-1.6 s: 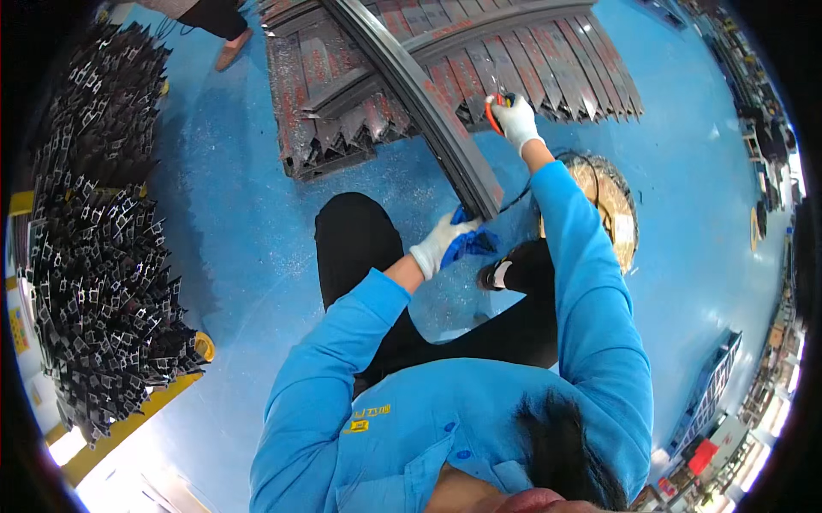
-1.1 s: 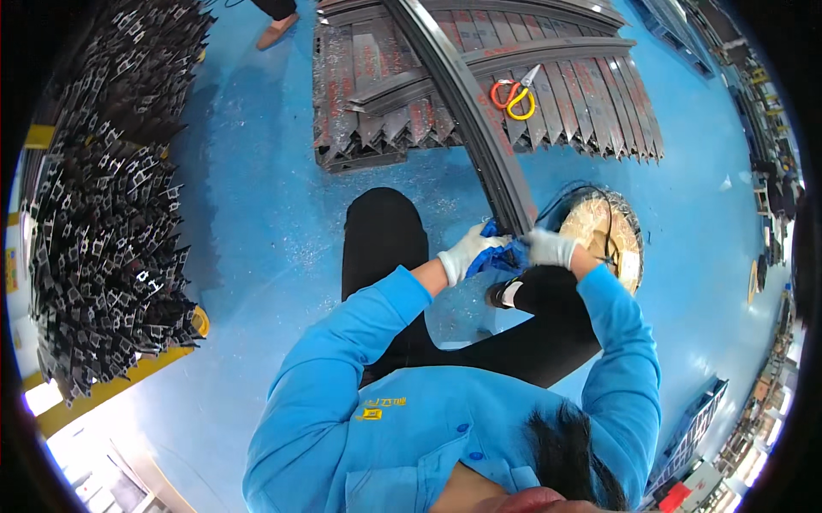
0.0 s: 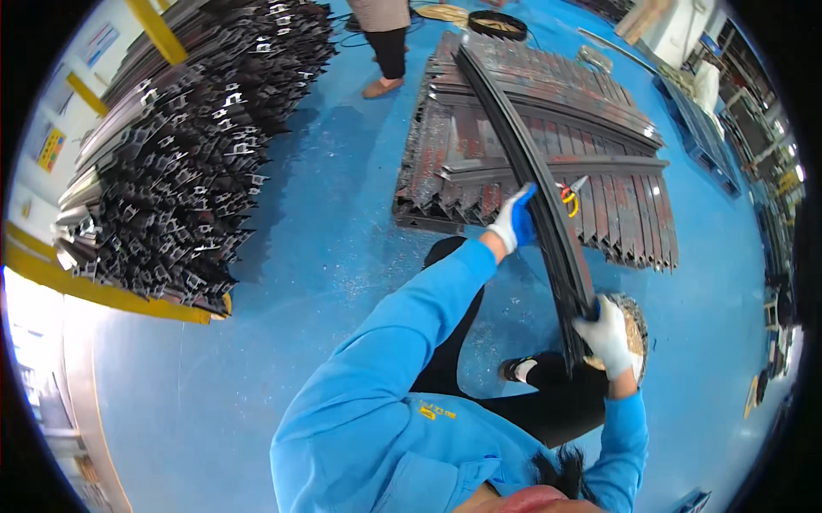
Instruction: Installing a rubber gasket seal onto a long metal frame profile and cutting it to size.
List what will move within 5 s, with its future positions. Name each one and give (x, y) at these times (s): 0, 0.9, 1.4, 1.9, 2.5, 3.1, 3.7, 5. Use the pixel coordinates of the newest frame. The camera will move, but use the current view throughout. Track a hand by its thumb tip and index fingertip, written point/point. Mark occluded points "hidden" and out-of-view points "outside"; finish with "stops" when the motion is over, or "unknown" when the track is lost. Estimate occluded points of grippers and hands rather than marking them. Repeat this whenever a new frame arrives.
long dark metal frame profile: (529, 173) (400, 83) (194, 92) hidden hidden hidden hidden hidden
long dark metal frame profile: (560, 167) (560, 167) (560, 167) (560, 167) (560, 167) (560, 167) (598, 162) (523, 190)
black rubber gasket strip: hidden (610, 320) (554, 177) (463, 183) (579, 277) (530, 258) (564, 249) (538, 281)
left hand: (535, 191)/(552, 199) (508, 206)/(536, 202) (176, 97)/(202, 82) (155, 124)/(105, 133) (159, 93)/(156, 75) (420, 154)/(418, 130) (473, 150)/(473, 133) (457, 170)/(442, 164)
right hand: (579, 323)/(591, 309) (641, 295)/(660, 267) (417, 86)/(417, 51) (392, 89)/(411, 79) (625, 214)/(620, 218) (588, 265)/(583, 268) (578, 264)/(580, 264) (550, 213)/(562, 203)

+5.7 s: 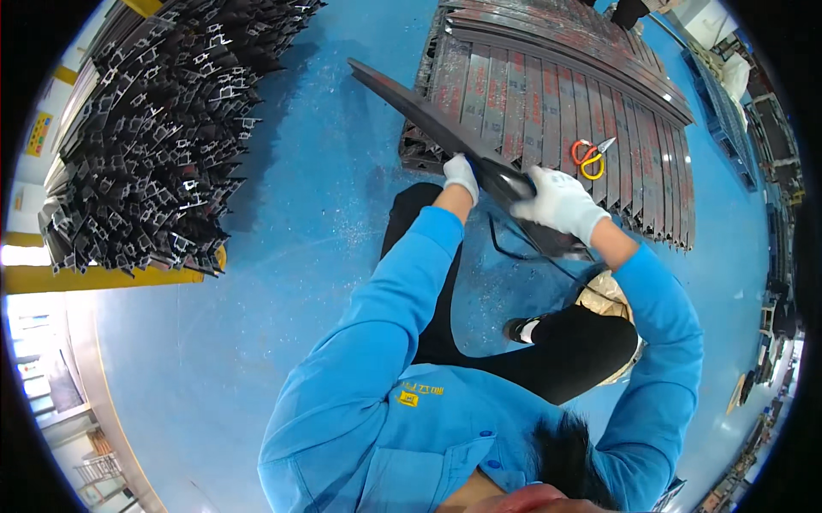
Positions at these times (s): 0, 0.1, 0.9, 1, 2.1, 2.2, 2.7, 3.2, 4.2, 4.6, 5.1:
long dark metal frame profile: (465, 146) (457, 152) (415, 156) (419, 160) (418, 169) (420, 170) (421, 173) (424, 174) (426, 178) (422, 181) (416, 186)
black rubber gasket strip: (501, 249) (497, 287) (461, 315) (466, 321) (469, 347) stops
left hand: (462, 140)/(484, 146) (446, 140)/(467, 143) (432, 207)/(461, 206) (432, 209)/(461, 208) (452, 216)/(467, 219) (451, 217)/(466, 219) (451, 218)/(465, 218) (451, 217)/(468, 216) (453, 220)/(466, 219) (449, 226)/(461, 224) (444, 229)/(454, 230)
right hand: (521, 205)/(537, 189) (513, 211)/(529, 198) (513, 225)/(507, 223) (514, 246)/(508, 244) (496, 268)/(490, 272) (497, 269)/(491, 274) (502, 272)/(495, 281) (504, 270)/(497, 277) (505, 269)/(500, 278) (492, 268)/(488, 279) (481, 266)/(479, 274)

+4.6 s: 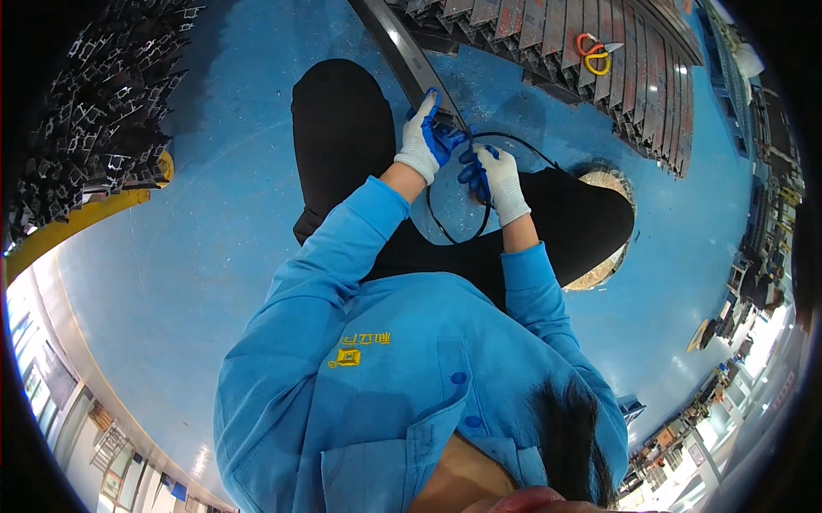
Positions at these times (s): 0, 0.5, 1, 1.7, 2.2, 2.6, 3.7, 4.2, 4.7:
long dark metal frame profile: (398, 45) (391, 50) (383, 53) (386, 43) (385, 40) (385, 41) (385, 39) (386, 37) (388, 18)
black rubber gasket strip: (455, 241) (450, 240) (446, 243) (448, 231) (452, 210) (452, 196) (497, 129) (526, 143) (466, 98)
left hand: (431, 95)/(444, 95) (424, 99)/(435, 101) (411, 101)/(420, 104) (410, 91)/(425, 92) (414, 93)/(426, 95) (411, 93)/(424, 94) (410, 87)/(425, 89) (410, 84)/(426, 87) (410, 49)/(428, 53)
right hand: (481, 146)/(475, 158) (466, 143)/(463, 152) (452, 144)/(451, 152) (462, 154)/(459, 162) (457, 138)/(455, 145) (457, 147)/(455, 154) (460, 150)/(454, 153) (464, 131)/(457, 135) (470, 106)/(466, 111)

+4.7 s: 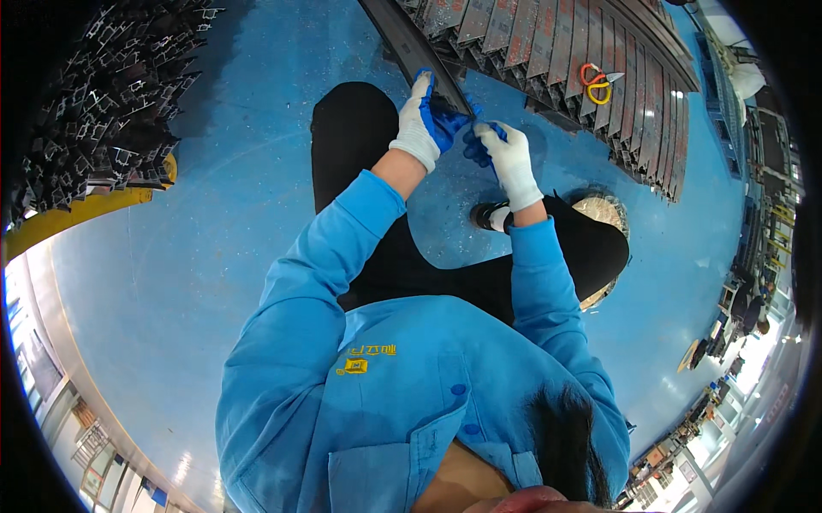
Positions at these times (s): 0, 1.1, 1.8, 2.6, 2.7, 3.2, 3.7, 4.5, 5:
long dark metal frame profile: (408, 41) (402, 26) (404, 25) (403, 22) (403, 20) (400, 23) (406, 26) (399, 23) (400, 30)
black rubber gasket strip: (477, 124) (484, 129) (551, 191) (487, 120) (488, 126) (485, 125) (551, 199) (487, 126) (483, 133)
left hand: (427, 73)/(443, 78) (427, 73)/(447, 77) (436, 70)/(456, 75) (429, 68)/(452, 71) (432, 68)/(454, 71) (431, 71)/(453, 74) (439, 80)/(460, 86) (430, 85)/(452, 86) (422, 83)/(450, 82)

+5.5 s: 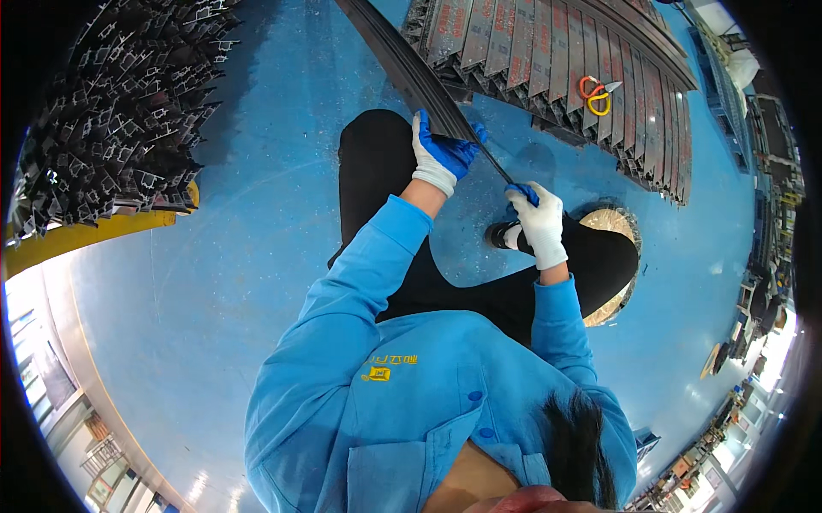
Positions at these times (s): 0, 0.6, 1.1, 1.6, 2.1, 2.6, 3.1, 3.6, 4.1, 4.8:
long dark metal frame profile: (406, 64) (405, 63) (404, 62) (390, 54) (392, 51) (395, 49) (397, 51) (399, 54) (408, 55) (382, 59)
black rubber gasket strip: (501, 171) (540, 205) (540, 206) (487, 161) (490, 161) (543, 202) (539, 197) (555, 174) (566, 172) (472, 176)
left hand: (420, 109)/(445, 106) (426, 110)/(454, 110) (423, 111)/(454, 111) (424, 118)/(451, 116) (424, 116)/(451, 114) (425, 115)/(453, 114) (431, 114)/(456, 114) (421, 106)/(448, 105) (427, 107)/(452, 108) (408, 132)/(437, 130)
right hand: (508, 190)/(514, 192) (483, 151)/(488, 157) (482, 159)/(489, 160) (484, 165)/(488, 167) (491, 170)/(494, 168) (488, 164)/(493, 161) (487, 162)/(490, 156) (628, 196)/(627, 199) (677, 213)/(685, 204) (469, 179)/(466, 183)

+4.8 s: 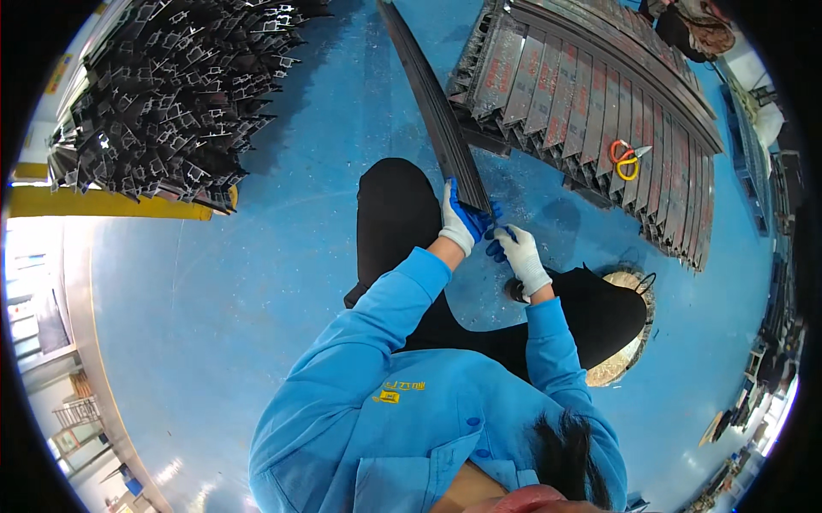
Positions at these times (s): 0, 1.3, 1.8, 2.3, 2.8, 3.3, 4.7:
long dark metal frame profile: (434, 105) (438, 115) (452, 136) (447, 139) (449, 149) hidden (447, 127)
scissors with red and yellow handles: (628, 159) (628, 154) (627, 163) (620, 169) (557, 221) (538, 249) (588, 151)
black rubber gasket strip: (501, 228) (528, 261) stops
left hand: (448, 179)/(475, 180) (452, 190)/(474, 194) (455, 189)/(479, 195) stops
right hand: (498, 232)/(494, 235) (608, 161)/(615, 167) (615, 158)/(626, 164) (613, 166)/(625, 175) (555, 237)/(552, 213) (546, 257)/(538, 244) (582, 154)/(593, 146)

